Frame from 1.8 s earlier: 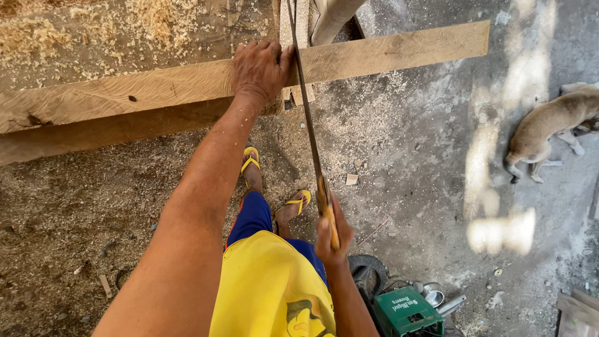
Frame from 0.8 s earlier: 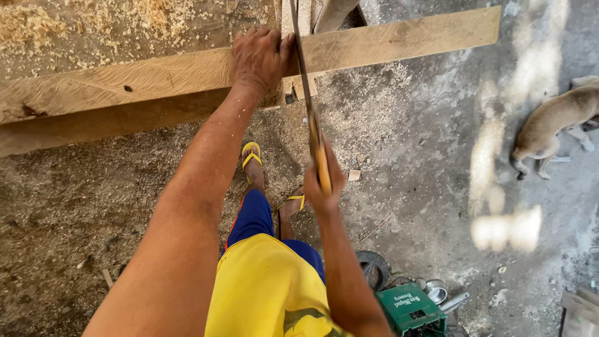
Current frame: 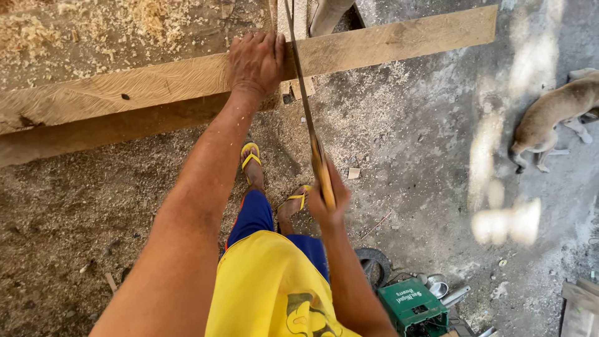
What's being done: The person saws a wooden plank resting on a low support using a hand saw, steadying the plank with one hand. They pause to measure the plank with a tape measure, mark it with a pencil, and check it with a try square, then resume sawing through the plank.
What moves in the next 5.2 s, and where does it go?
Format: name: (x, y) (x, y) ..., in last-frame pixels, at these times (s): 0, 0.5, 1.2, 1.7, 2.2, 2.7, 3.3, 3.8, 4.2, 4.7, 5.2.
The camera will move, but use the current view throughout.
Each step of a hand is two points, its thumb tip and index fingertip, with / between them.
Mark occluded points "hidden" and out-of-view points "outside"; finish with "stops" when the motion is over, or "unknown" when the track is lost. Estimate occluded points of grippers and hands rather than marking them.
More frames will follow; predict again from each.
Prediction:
hand saw with wooden handle: (309, 117) (314, 145) (298, 52) (296, 50) (304, 100) (315, 153) (312, 143) (320, 169) (304, 93) (298, 43) (292, 26)
left hand: (282, 35)/(273, 45) (284, 31)/(274, 51) (284, 29)/(275, 49) (266, 31)/(243, 48) (266, 34)/(244, 56) (263, 37)/(244, 59) (263, 39)/(243, 57) (265, 36)/(243, 49) (264, 36)/(243, 54) (267, 35)/(245, 43) (262, 35)/(242, 54)
right hand: (320, 176)/(328, 153) (327, 206)/(334, 183) (305, 118)/(317, 90) (289, 99)/(308, 69) (306, 161)/(321, 133) (322, 214)/(335, 189) (319, 203)/(329, 177) (328, 233)/(340, 210) (307, 148)/(320, 119) (296, 95)/(298, 86) (293, 84)/(300, 55)

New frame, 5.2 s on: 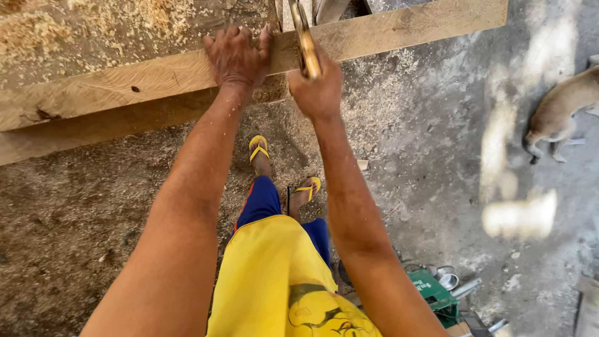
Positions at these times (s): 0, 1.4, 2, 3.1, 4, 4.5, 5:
hand saw with wooden handle: (299, 16) (322, 140) (327, 160) (317, 116) (305, 53) (313, 100) (325, 155)
left hand: (269, 26)/(249, 46) (265, 32)/(252, 52) (271, 31)/(252, 50) (268, 27)/(250, 23) (269, 27)/(251, 34) (267, 29)/(250, 42) (271, 28)/(251, 36)
right hand: (300, 75)/(307, 45) (333, 203)/(342, 175) (337, 220)/(346, 193) (323, 185)/(336, 157) (308, 117)/(322, 82) (322, 159)/(330, 129) (330, 214)/(342, 186)

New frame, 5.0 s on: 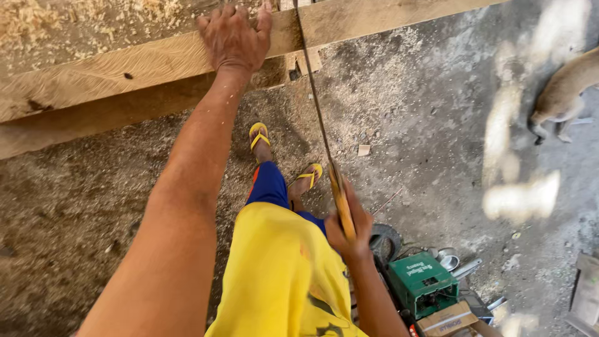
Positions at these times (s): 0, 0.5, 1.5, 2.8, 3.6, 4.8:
hand saw with wooden handle: (325, 140) (328, 157) (303, 31) (318, 120) (316, 110) (317, 109)
right hand: (332, 200)/(343, 172) (338, 209)/(344, 180) (308, 103)/(315, 71) (326, 183)/(339, 154) (326, 167)/(334, 137) (325, 162)/(334, 132)

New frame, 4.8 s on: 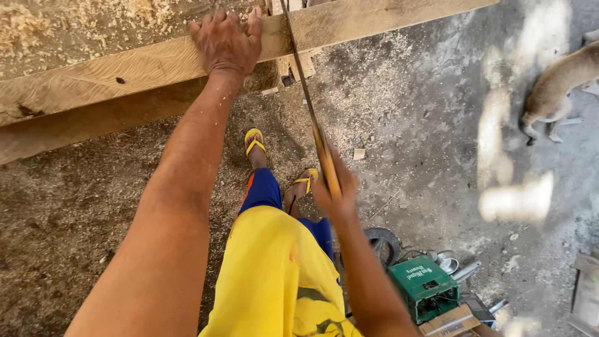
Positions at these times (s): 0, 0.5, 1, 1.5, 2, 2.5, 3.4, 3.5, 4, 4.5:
hand saw with wooden handle: (312, 110) (323, 161) (316, 137) (308, 98) (294, 30) (286, 13) (310, 111) (318, 146) (315, 133) (297, 51)
left hand: (255, 11)/(238, 30) (256, 9)/(239, 26) (255, 10)/(236, 22) (256, 10)/(241, 23) (253, 5)/(236, 20) (253, 11)/(235, 34) (252, 6)/(235, 14) (254, 8)/(235, 25) (255, 4)/(238, 24) unknown
right hand: (321, 163)/(329, 133) (333, 217)/(341, 188) (323, 191)/(333, 163) (310, 147)/(324, 118) (295, 81)/(304, 46) (285, 61)/(296, 32) (317, 172)/(328, 140) (327, 205)/(337, 175) (322, 189)/(331, 158) (297, 104)/(314, 70)

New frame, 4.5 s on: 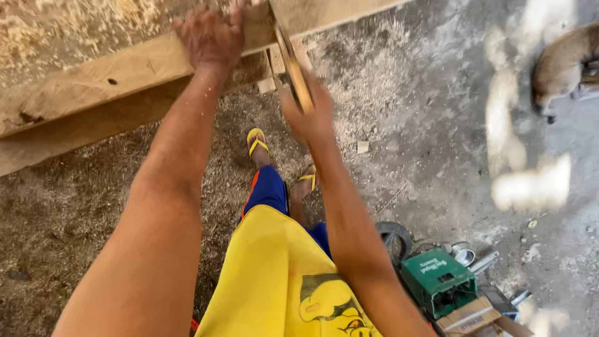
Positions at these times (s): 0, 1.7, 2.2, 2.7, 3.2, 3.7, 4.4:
hand saw with wooden handle: (284, 42) (271, 6) (280, 34) (307, 127) (311, 139) (288, 64) (306, 124)
right hand: (288, 96)/(303, 59) (276, 61)/(288, 28) (286, 94)/(298, 57) (321, 190)/(330, 157) (327, 204)/(330, 172) (296, 122)/(308, 87) (317, 186)/(326, 151)

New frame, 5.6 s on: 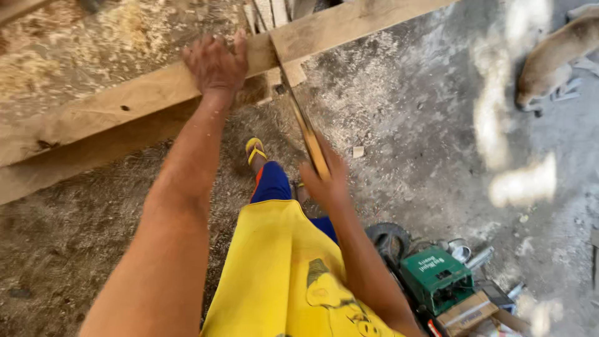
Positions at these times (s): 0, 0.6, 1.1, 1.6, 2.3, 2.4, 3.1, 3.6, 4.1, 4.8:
hand saw with wooden handle: (294, 101) (287, 91) (269, 34) (270, 40) (269, 38) (284, 79) (286, 84) (290, 91) (301, 126) (291, 100)
left hand: (241, 31)/(227, 48) (242, 36)/(228, 54) (242, 33)/(226, 53) (240, 30)/(224, 46) (241, 29)/(226, 50) (246, 32)/(223, 30) (242, 41)/(228, 54) (347, 70)/outside (337, 72)/(314, 49) (333, 65)/(313, 49)
right hand: (302, 152)/(312, 119) (295, 142)/(305, 109) (273, 79)/(281, 57) (283, 101)/(288, 72) (277, 90)/(284, 69) (294, 135)/(301, 108) (297, 132)/(307, 106) (286, 116)/(298, 90) (314, 171)/(319, 142) (298, 141)/(306, 112)

